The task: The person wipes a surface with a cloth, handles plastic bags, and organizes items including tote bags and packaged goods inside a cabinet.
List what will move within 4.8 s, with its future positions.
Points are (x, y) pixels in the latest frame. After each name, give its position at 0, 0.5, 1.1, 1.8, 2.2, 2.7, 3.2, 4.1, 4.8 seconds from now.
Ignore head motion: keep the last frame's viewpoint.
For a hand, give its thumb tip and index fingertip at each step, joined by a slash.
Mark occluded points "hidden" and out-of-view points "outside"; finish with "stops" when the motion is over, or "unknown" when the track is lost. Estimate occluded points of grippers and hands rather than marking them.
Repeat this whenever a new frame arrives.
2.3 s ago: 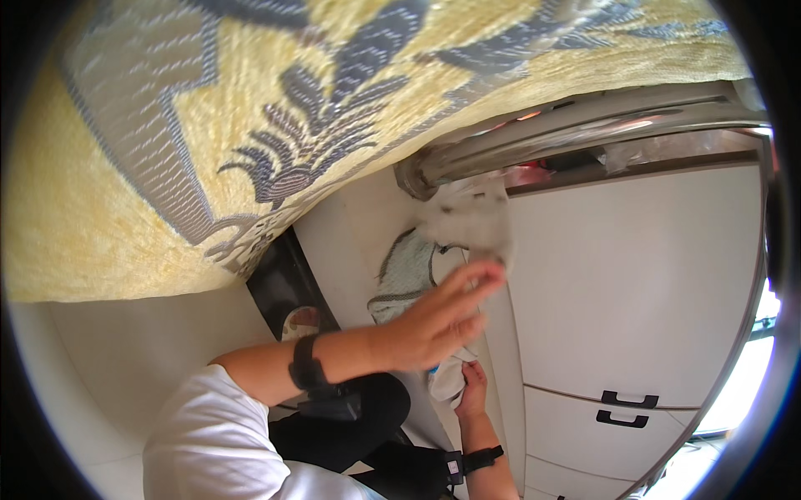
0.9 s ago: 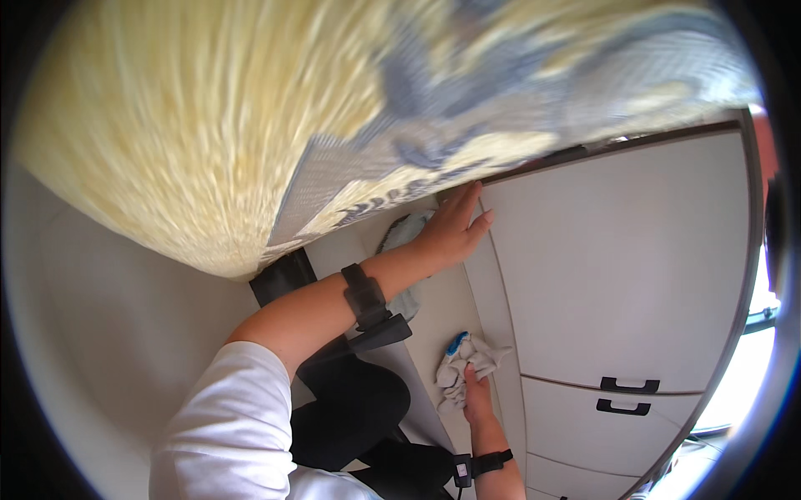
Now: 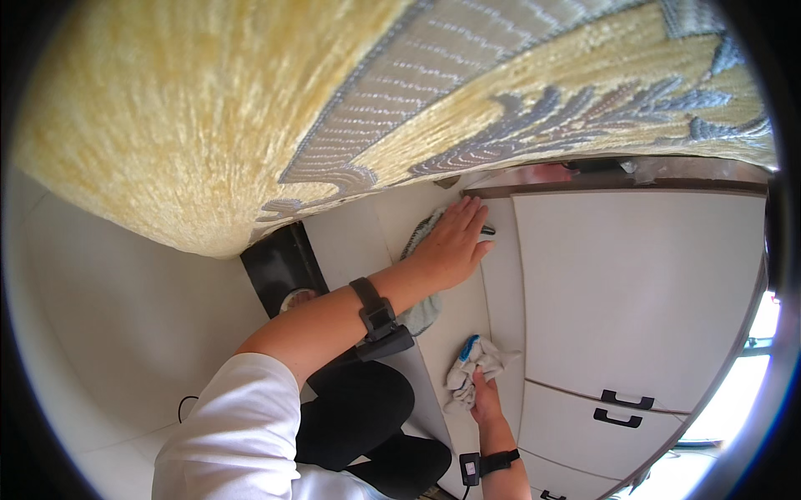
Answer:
white work gloves with blue cuffs: (473, 366) (459, 358) (458, 376) (452, 451) (446, 441) (446, 433) (482, 376) (494, 396) (494, 396)
small clear plastic bag with white label: hidden hidden (710, 234) (710, 234) (716, 231) (723, 226) (671, 330) (483, 445) (469, 413)
left hand: (488, 244)/(484, 210) (476, 239)/(478, 211) (484, 321)/(495, 294) (640, 137)/(607, 129) (634, 114)/(620, 127) (679, 241)/(672, 224) (487, 392)/(445, 444) (465, 431)/(450, 394) (464, 399)/(449, 403)
right hand: (479, 368)/(476, 364) (466, 363)/(466, 357) (466, 389)/(481, 369) (460, 464)/(471, 446) (454, 453)/(464, 435) (454, 447)/(466, 427) (492, 392)/(498, 384) (504, 419)/(499, 416) (527, 444)/(523, 439)

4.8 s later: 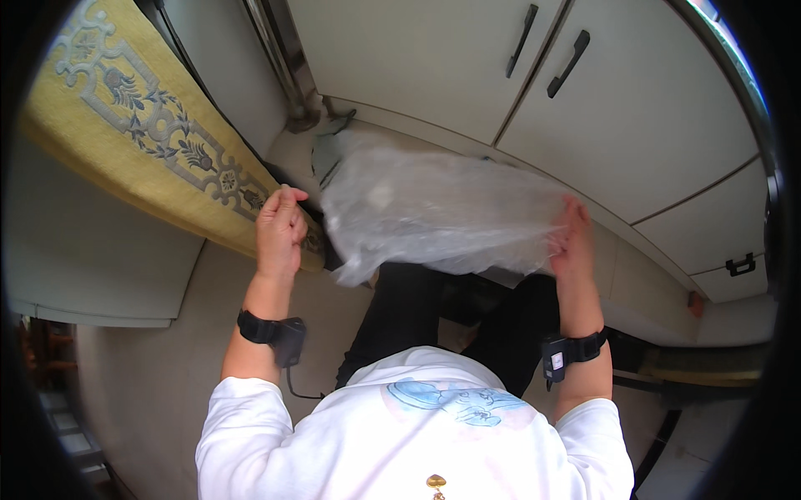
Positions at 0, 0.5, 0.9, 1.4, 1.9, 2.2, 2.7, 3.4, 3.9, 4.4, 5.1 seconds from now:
small clear plastic bag with white label: (438, 212) (447, 281) (421, 294) (380, 263) (436, 289) (488, 288) (478, 287) (473, 290) (474, 294) (480, 252) (387, 257)
translucent plastic bag with red print: hidden hidden hidden hidden hidden hidden hidden outside outside (265, 87) (343, 188)
left hand: (285, 191)/(301, 201) (361, 238)/(359, 237) (354, 279)/(361, 241) (309, 277)/(303, 221) (411, 273)/(432, 256) outside outside outside outside (251, 131)/(271, 123) (304, 220)/(333, 230)
right hand: (575, 199)/(566, 198) (490, 325)/(482, 314) (470, 354)/(461, 348) (474, 332)/(464, 285) (453, 279)/(450, 251) (500, 282)/(501, 263) (492, 293)/(490, 268) (484, 299)/(482, 275) (483, 297)/(481, 274) (492, 232)/(496, 223) (383, 223)/(379, 217)

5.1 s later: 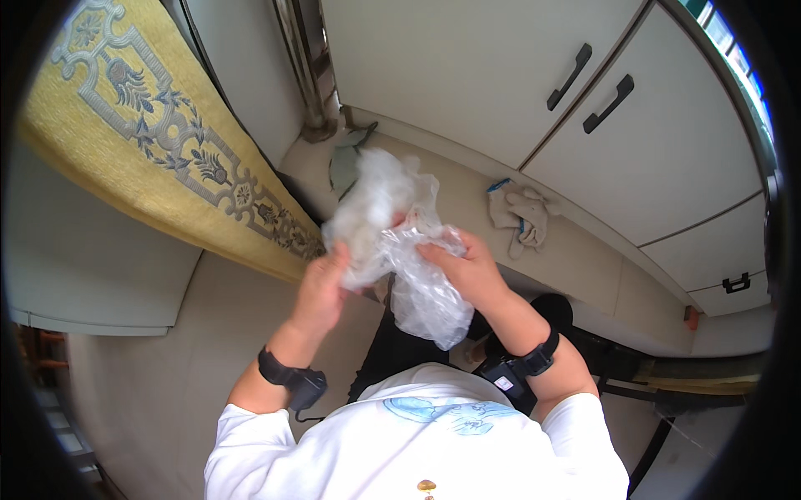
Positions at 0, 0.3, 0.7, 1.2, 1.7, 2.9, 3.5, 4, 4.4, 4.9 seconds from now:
small clear plastic bag with white label: (429, 290) (461, 311) (481, 323) (464, 344) (503, 302) (502, 290) (476, 308) (434, 354) (452, 313) (530, 359)
translucent plastic bag with red print: (376, 210) (376, 206) (369, 230) (375, 265) (379, 247) (376, 244) (398, 249) (388, 262) (418, 239) (449, 344)
left hand: (337, 245)/(365, 255) (308, 229)/(334, 227) (288, 245)/(310, 220) (313, 238)/(336, 236) (235, 219)/(248, 220) (271, 209)/(306, 208) (380, 314)/(361, 231) (395, 281)/(401, 258) (404, 316)/(416, 249) (420, 399)/(461, 278)
right hand: (421, 252)/(415, 244) (473, 249)/(466, 238) (479, 262)/(460, 258) (430, 317)/(429, 230) (508, 286)/(497, 258) (481, 259)/(482, 244) (444, 294)/(438, 270) (415, 316)/(402, 248) (431, 268)/(429, 235) (473, 302)/(450, 277)

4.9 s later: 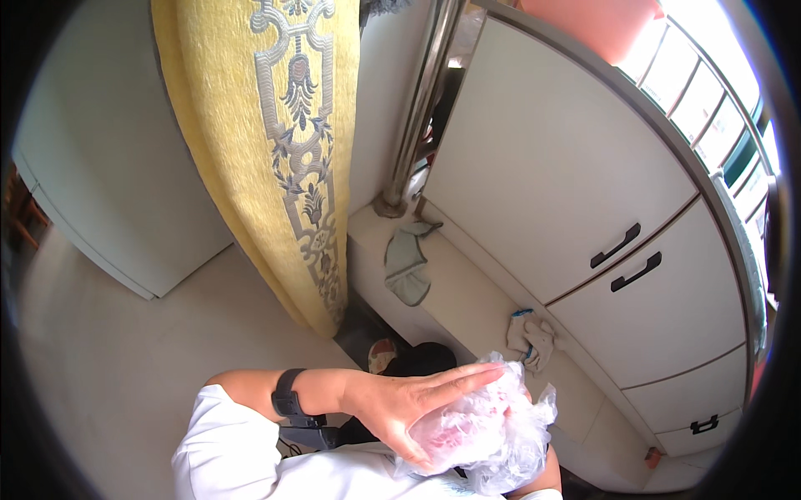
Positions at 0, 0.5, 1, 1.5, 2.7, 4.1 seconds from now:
small clear plastic bag with white label: (516, 447) (507, 407) (493, 424) (492, 421) (492, 409) (487, 427)
translucent plastic bag with red print: (461, 422) (445, 296) (423, 120) (428, 121) (439, 96) hidden
large clear plastic bag: hidden hidden hidden hidden (459, 34) (406, 155)
left hand: (430, 459)/(497, 373) (427, 286)/(435, 246) (424, 139)/(417, 116) (421, 147)/(416, 109) (459, 104)/(440, 91) (318, 219)/(328, 218)
right hand: (484, 395)/(468, 373) (525, 366)/(505, 349) (495, 384)/(485, 371) (489, 382)/(484, 364) (500, 387)/(496, 371) (500, 391)/(497, 371)

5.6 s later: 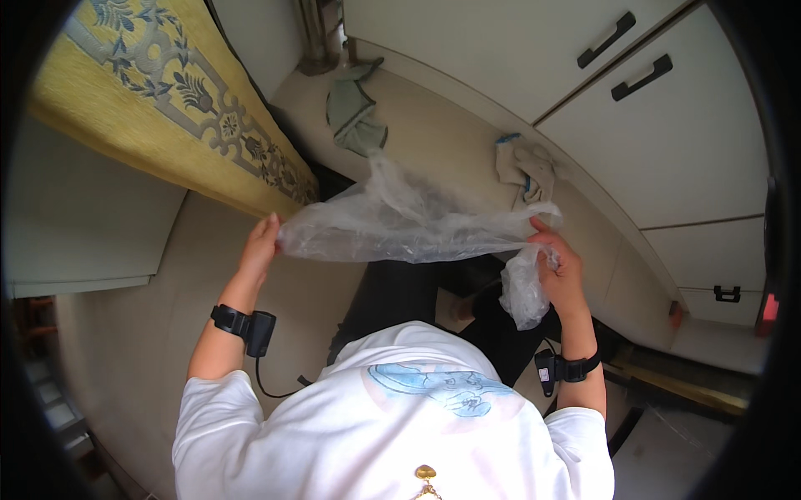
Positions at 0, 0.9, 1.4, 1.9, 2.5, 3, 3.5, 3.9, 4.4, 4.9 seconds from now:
small clear plastic bag with white label: (526, 285) (588, 280) (535, 301) (550, 301) (469, 291) (497, 296) (492, 298) (490, 292) (477, 301) (458, 261)
large clear plastic bag: (407, 222) (403, 199) (420, 249) (440, 233) (419, 214) (398, 247) (389, 245) (383, 240) (372, 234) (363, 237)
left hand: (276, 212)/(283, 214) (203, 181)/(182, 144) (341, 312)/(352, 313) (376, 193)/(381, 173) (352, 209)/(353, 201) (315, 231)/(309, 212) (315, 212)/(328, 214) (310, 225)/(319, 215) (344, 220)/(335, 197) (383, 252)/(386, 241)
right hand: (543, 253)/(534, 242) (635, 257)/(665, 223) (547, 275)/(547, 240) (566, 266)/(574, 237) (460, 264)/(457, 260) (484, 263)/(473, 252) (481, 270)/(472, 256) (480, 257)/(473, 243) (467, 256)/(443, 248) (446, 232)/(424, 220)

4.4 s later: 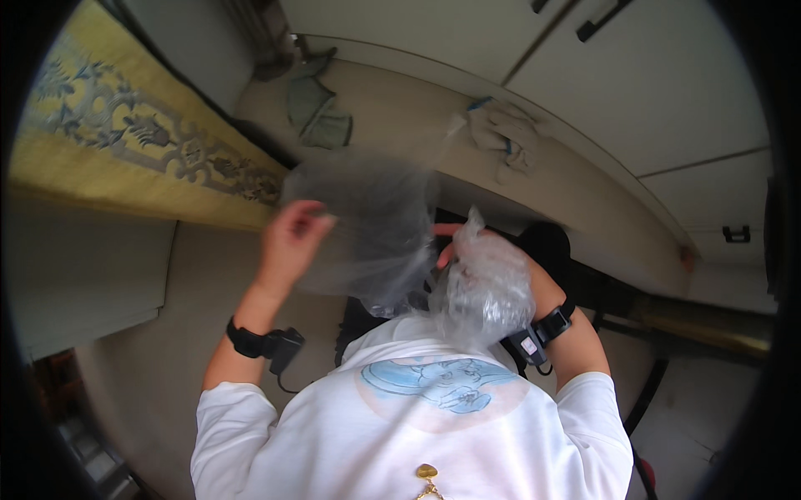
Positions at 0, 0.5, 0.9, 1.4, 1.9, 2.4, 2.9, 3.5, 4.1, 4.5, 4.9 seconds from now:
white work gloves with blue cuffs: (503, 131) (503, 131) (503, 131) (503, 131) (503, 131) (503, 131) (503, 131) (503, 131) (523, 138) (595, 187) (600, 210)
gray-green cloth: (317, 109) (317, 109) (317, 109) (317, 109) (317, 109) (317, 109) (325, 107) (262, 91) (437, 102) (367, 83) (439, 90)
small clear plastic bag with white label: (483, 287) (454, 248) (340, 264) (298, 242) (287, 328) hidden hidden hidden hidden hidden hidden
large clear plastic bag: (365, 231) (359, 235) (353, 233) (311, 259) (282, 316) (196, 270) (196, 270) (196, 270) (196, 270) hidden hidden
left hand: (329, 223)/(317, 201) (377, 250)/(380, 236) (300, 249)/(303, 218) (315, 254)/(339, 232) (205, 291)/(217, 294) (190, 238)/(179, 224) (338, 136)/(328, 103) (275, 109)/(263, 95) (440, 146)/(437, 118) (339, 101)/(335, 84) (439, 119)/(432, 94)
right hand: (464, 240)/(438, 235) (436, 219)/(410, 209) (335, 245)/(332, 222) (320, 270)/(316, 259) (401, 246)/(390, 230) (564, 252)/(559, 243) (590, 309)/(588, 300) (526, 172)/(534, 148) (524, 152)/(531, 137) (596, 182)/(584, 174) (600, 211)/(589, 199)

